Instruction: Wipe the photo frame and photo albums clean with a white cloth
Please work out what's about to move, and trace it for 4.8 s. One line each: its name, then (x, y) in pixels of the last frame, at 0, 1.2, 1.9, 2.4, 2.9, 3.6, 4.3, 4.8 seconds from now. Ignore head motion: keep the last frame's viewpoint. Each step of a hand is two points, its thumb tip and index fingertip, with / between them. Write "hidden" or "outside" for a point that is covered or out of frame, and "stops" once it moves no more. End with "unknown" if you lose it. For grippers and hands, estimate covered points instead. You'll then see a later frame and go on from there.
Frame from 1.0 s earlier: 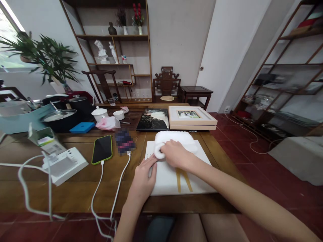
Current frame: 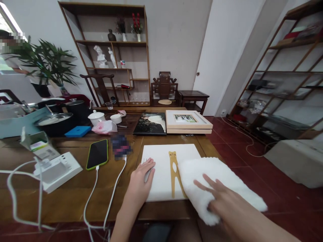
white folded cloth: (215, 185) (198, 154) (220, 190) (198, 151) (211, 175) (198, 199) (192, 180) (186, 156)
right hand: (223, 213)/(205, 211) (205, 170)/(190, 168) (224, 222)/(205, 217) (201, 166)/(188, 165) (218, 198)/(198, 194) (183, 222)/(184, 229) (181, 202)/(175, 199) (184, 174)/(173, 170)

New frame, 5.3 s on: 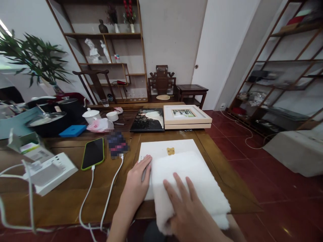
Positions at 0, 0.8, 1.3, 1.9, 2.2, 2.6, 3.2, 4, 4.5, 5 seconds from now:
white folded cloth: (188, 190) (184, 183) (176, 148) (182, 175) (169, 142) (172, 139) (221, 189) (224, 193) (194, 140) (231, 198)
left hand: (150, 167)/(153, 158) (149, 167)/(153, 157) (144, 162)/(145, 150) (144, 162)/(149, 155) (149, 166)/(154, 161) stops
right hand: (165, 211)/(166, 207) (166, 202)/(168, 203) (167, 161)/(161, 160) (177, 195)/(169, 196) (166, 150)/(162, 154) (173, 147)/(168, 151) (228, 219)/(212, 220) (232, 220)/(217, 229) (200, 151)/(189, 155) (238, 225)/(223, 232)

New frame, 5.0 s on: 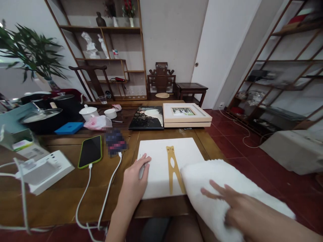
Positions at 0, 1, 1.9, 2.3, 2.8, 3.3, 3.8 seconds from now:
white folded cloth: (230, 197) (228, 198) (196, 193) (184, 141) (187, 191) (175, 144) (186, 188)
right hand: (237, 224)/(221, 230) (232, 227)/(213, 229) (189, 223)/(186, 227) (181, 153)/(170, 151) (178, 222)/(173, 221) (170, 158)/(162, 155) (180, 218)/(170, 212)

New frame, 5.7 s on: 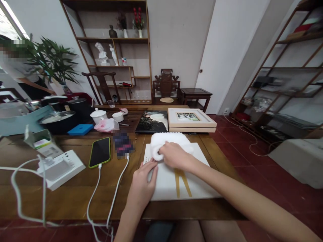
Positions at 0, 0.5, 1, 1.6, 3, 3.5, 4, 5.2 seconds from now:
white folded cloth: (171, 145) (195, 142) (226, 190) (207, 158) (206, 155) (217, 175) (204, 149) (206, 184)
left hand: (157, 167)/(161, 165) (157, 169)/(160, 164) (159, 168)/(160, 161) (163, 172)/(160, 160) (161, 170)/(159, 160) unknown
right hand: (166, 157)/(161, 159) (197, 150)/(187, 152) (234, 218)/(216, 220) (210, 175)/(196, 174) (210, 171)/(194, 168) (220, 199)/(202, 192) (203, 161)/(193, 161) (199, 208)/(186, 200)

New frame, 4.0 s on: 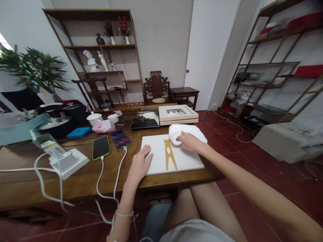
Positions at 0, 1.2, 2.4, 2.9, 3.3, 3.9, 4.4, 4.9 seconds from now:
white folded cloth: (187, 134) (189, 158) (176, 145) (177, 162) (173, 137) (172, 160) (152, 135) (187, 134)
left hand: (153, 154)/(153, 148) (151, 154)/(154, 148) (150, 155)/(153, 149) (151, 154)/(154, 148) (149, 153)/(152, 148) (145, 152)/(149, 144) (145, 156)/(153, 150) (145, 156)/(152, 151)
right hand: (186, 143)/(180, 145) (183, 175)/(175, 173) (173, 155)/(165, 154) (167, 179)/(164, 178) (168, 145)/(164, 147) (165, 177)/(162, 178) (143, 145)/(144, 142) (188, 141)/(181, 144)

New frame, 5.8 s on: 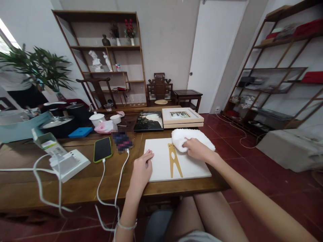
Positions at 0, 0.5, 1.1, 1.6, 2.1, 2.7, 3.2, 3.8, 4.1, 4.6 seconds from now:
white folded cloth: (192, 141) (206, 162) (204, 159) (195, 148) (199, 152) (189, 140) (198, 174) (180, 141) (189, 169) (177, 141)
right hand: (194, 150)/(184, 152) (212, 177)/(196, 177) (209, 173)/(196, 175) (201, 158)/(189, 159) (205, 166)/(192, 166) (190, 151)/(181, 152) (197, 198)/(186, 196) (176, 151)/(169, 151) (176, 187)/(174, 186) (168, 150)/(165, 152)

